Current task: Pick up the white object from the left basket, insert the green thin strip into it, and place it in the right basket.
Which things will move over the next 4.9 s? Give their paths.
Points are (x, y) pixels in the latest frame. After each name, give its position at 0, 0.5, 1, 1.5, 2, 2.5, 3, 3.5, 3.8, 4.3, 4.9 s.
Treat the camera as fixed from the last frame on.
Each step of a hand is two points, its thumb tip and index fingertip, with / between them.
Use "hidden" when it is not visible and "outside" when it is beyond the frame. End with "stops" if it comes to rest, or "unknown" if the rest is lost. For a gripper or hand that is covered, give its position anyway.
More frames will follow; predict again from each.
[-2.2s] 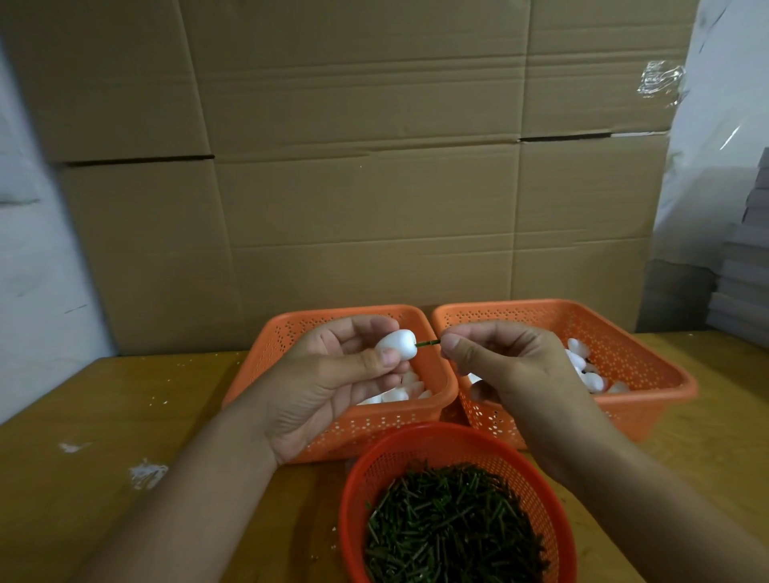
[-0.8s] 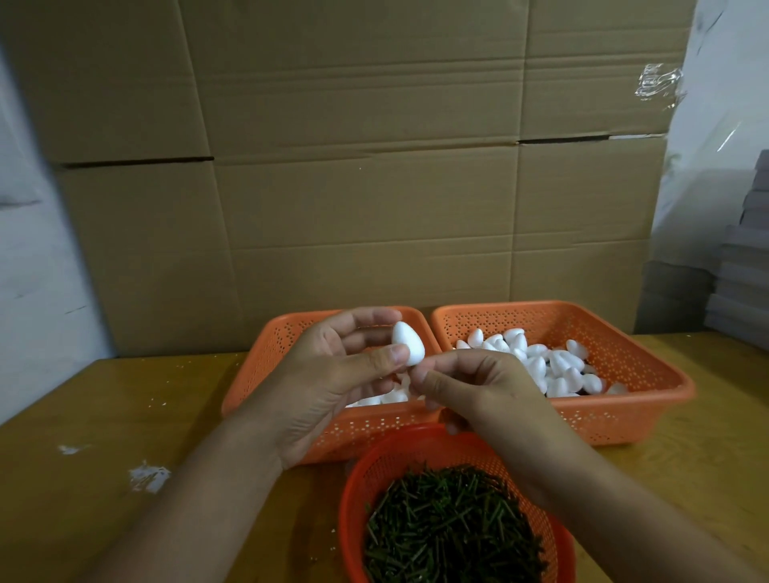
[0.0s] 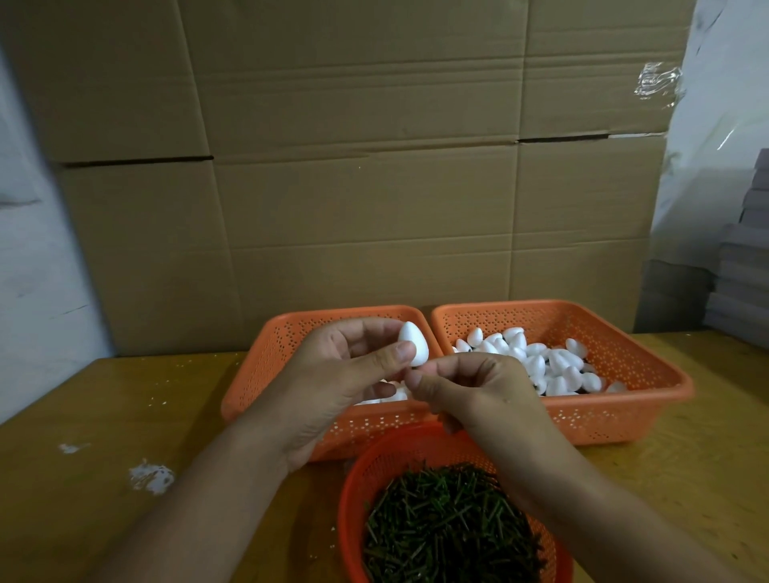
white foam bud: (412, 344) (409, 344) (413, 337) (414, 337) (415, 337) (538, 326) hidden hidden hidden hidden hidden
white foam bud: hidden hidden hidden hidden hidden hidden hidden hidden (331, 397) (334, 365) (372, 334)
left hand: (412, 347)/(415, 332) (406, 349)/(421, 336) (416, 354)/(411, 321) (416, 355)/(413, 325) (420, 353)/(415, 324) (318, 323)/(326, 309) (315, 366)/(327, 338) (327, 398)/(335, 388) (332, 403)/(341, 392) (338, 369)/(344, 363) (376, 359)/(382, 325)
right hand: (404, 373)/(405, 393) (412, 372)/(402, 396) (411, 362)/(401, 383) (412, 359)/(401, 381) (415, 359)/(403, 378) (552, 337)/(568, 359) (451, 469)/(436, 442) (436, 535)/(415, 496) (431, 524)/(417, 498) (429, 518)/(414, 490) (425, 521)/(411, 490)

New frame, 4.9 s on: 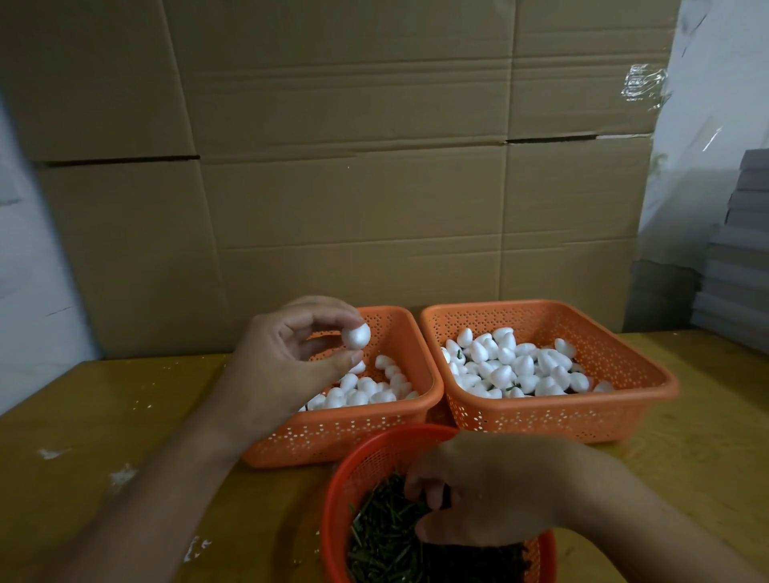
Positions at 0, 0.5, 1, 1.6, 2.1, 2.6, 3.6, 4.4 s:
white foam bud: (356, 335) (361, 342) (363, 352) (355, 343) (363, 350) (361, 344) (368, 350) (387, 364)
left hand: (361, 360)/(366, 326) (356, 322)/(382, 320) (360, 318)/(372, 356) (350, 318)/(373, 344) (365, 339)/(381, 342) (364, 356)/(371, 331) (374, 359)/(380, 330) (392, 376)/(402, 352)
right hand: (409, 524)/(397, 492) (408, 525)/(395, 491) (410, 526)/(390, 499) (409, 480)/(397, 490) (413, 429)/(394, 429) (411, 386)/(402, 380) (399, 388)/(401, 404) (398, 379)/(394, 398)

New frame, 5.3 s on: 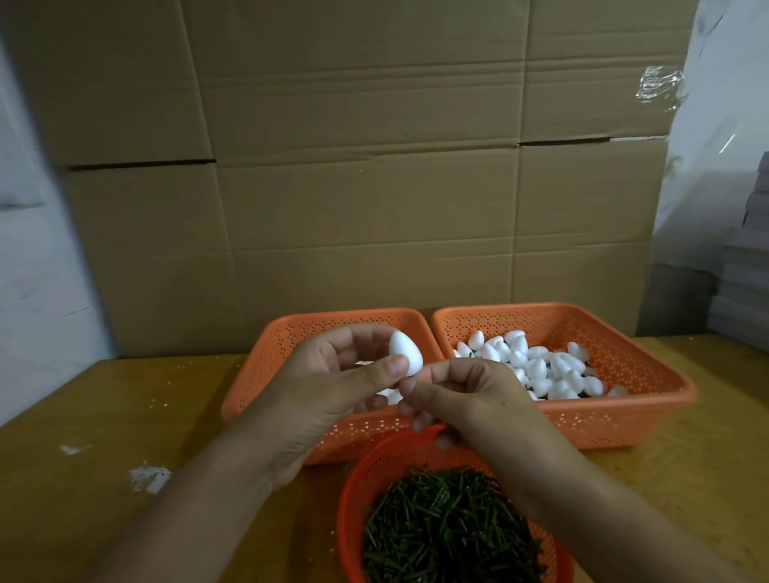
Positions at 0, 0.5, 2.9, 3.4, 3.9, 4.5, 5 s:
white foam bud: hidden hidden hidden (350, 393) (369, 368) (361, 362) (355, 332)
left hand: (405, 359)/(405, 335) (399, 362)/(411, 351) (326, 398)/(360, 385) (345, 394)/(361, 383) (365, 382)/(381, 358) (366, 378)/(379, 339) (359, 314)/(369, 331)

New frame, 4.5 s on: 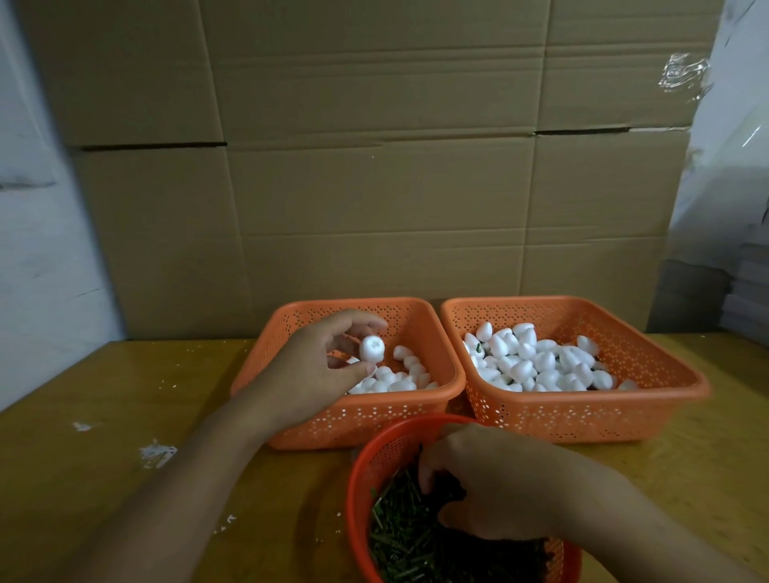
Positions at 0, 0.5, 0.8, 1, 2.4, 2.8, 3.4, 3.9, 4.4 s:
white foam bud: (371, 349) (367, 317) (370, 323) (368, 319) (398, 330) (403, 332) (416, 345) stops
thin green stem: hidden hidden hidden hidden (438, 335) (435, 341) (436, 353) hidden hidden
left hand: (375, 364)/(389, 325) (372, 298)/(382, 316) (382, 308)/(381, 323) (364, 303)/(386, 316) (388, 325)/(398, 306) (395, 325)/(405, 310) (410, 334)/(420, 321) (415, 338)/(424, 328) (419, 328)/(423, 314)
right hand: (431, 505)/(410, 481) (433, 505)/(411, 483) (432, 503)/(415, 489) (445, 487)/(425, 493) (450, 339)/(455, 358) (453, 348)/(452, 364) (443, 353)/(444, 371) (441, 353)/(438, 373) (417, 370)/(422, 396)

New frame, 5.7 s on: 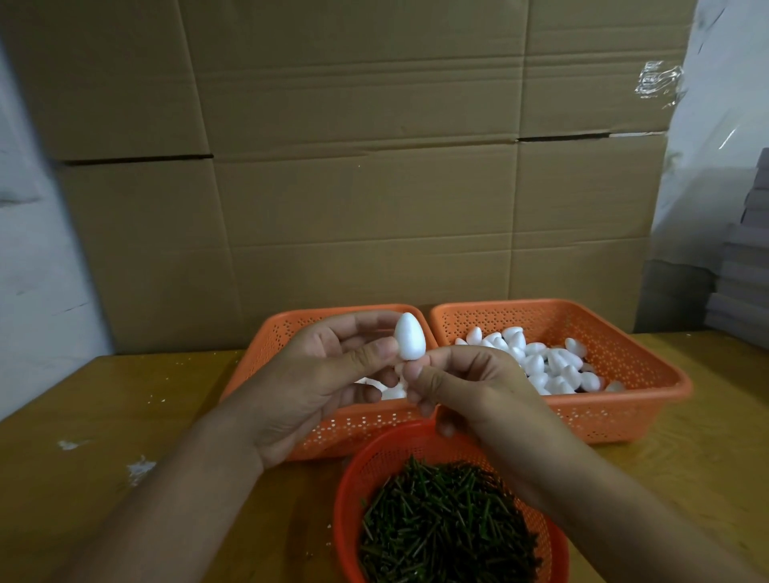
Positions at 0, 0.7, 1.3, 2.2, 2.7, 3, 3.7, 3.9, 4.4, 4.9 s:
white foam bud: (410, 335) (408, 342) (407, 334) (536, 320) hidden hidden hidden hidden hidden hidden
white foam bud: hidden hidden hidden hidden hidden hidden (388, 390) (381, 385) (369, 349) (373, 369)
left hand: (401, 345)/(413, 322) (402, 352)/(415, 329) (403, 347)/(411, 323) (329, 322)/(333, 304) (348, 347)/(357, 330) unknown
right hand: (400, 370)/(400, 389) (393, 373)/(402, 398) (402, 366)/(397, 385) (554, 334)/(561, 352) (415, 495)/(391, 453) unknown

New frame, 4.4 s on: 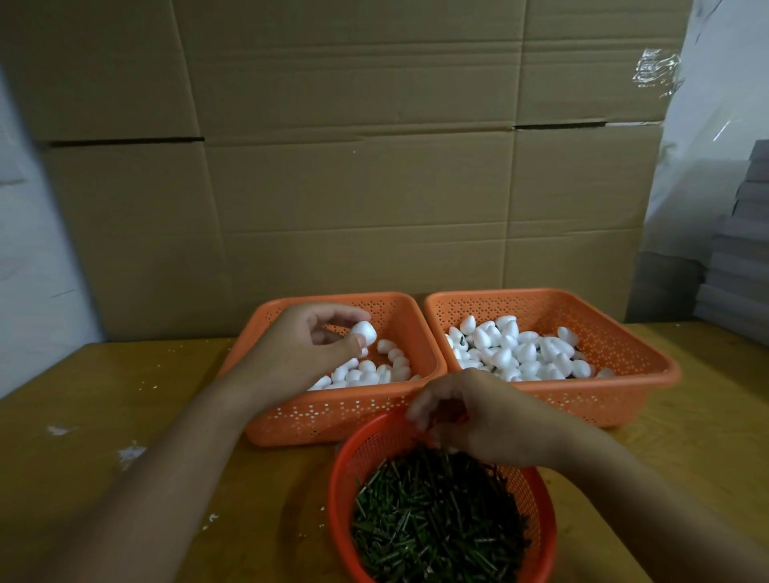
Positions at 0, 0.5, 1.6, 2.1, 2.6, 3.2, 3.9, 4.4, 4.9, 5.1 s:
white foam bud: (363, 334) (367, 354) (369, 348) (364, 336) (357, 309) (368, 338) (379, 342) (386, 346) (395, 352) (395, 352)
thin green stem: hidden (425, 420) (434, 358) (433, 358) (432, 359) (420, 356) (415, 346) (412, 354) (414, 359) (413, 361)
left hand: (366, 334)/(371, 316) (372, 355)/(381, 335) (375, 367)/(381, 338) (381, 355)/(362, 328) (352, 290)/(377, 310) (369, 331)/(379, 320) (375, 332)/(387, 327) (383, 338)/(395, 331) (389, 347)/(398, 337) (389, 348)/(399, 337)
right hand: (443, 430)/(409, 425) (436, 425)/(408, 406) (428, 370)/(423, 364) (427, 374)/(424, 367) (426, 374)/(423, 364) (424, 367)/(416, 356) (428, 347)/(429, 368) (422, 353)/(424, 378) (418, 356)/(419, 378) (417, 356)/(418, 380)

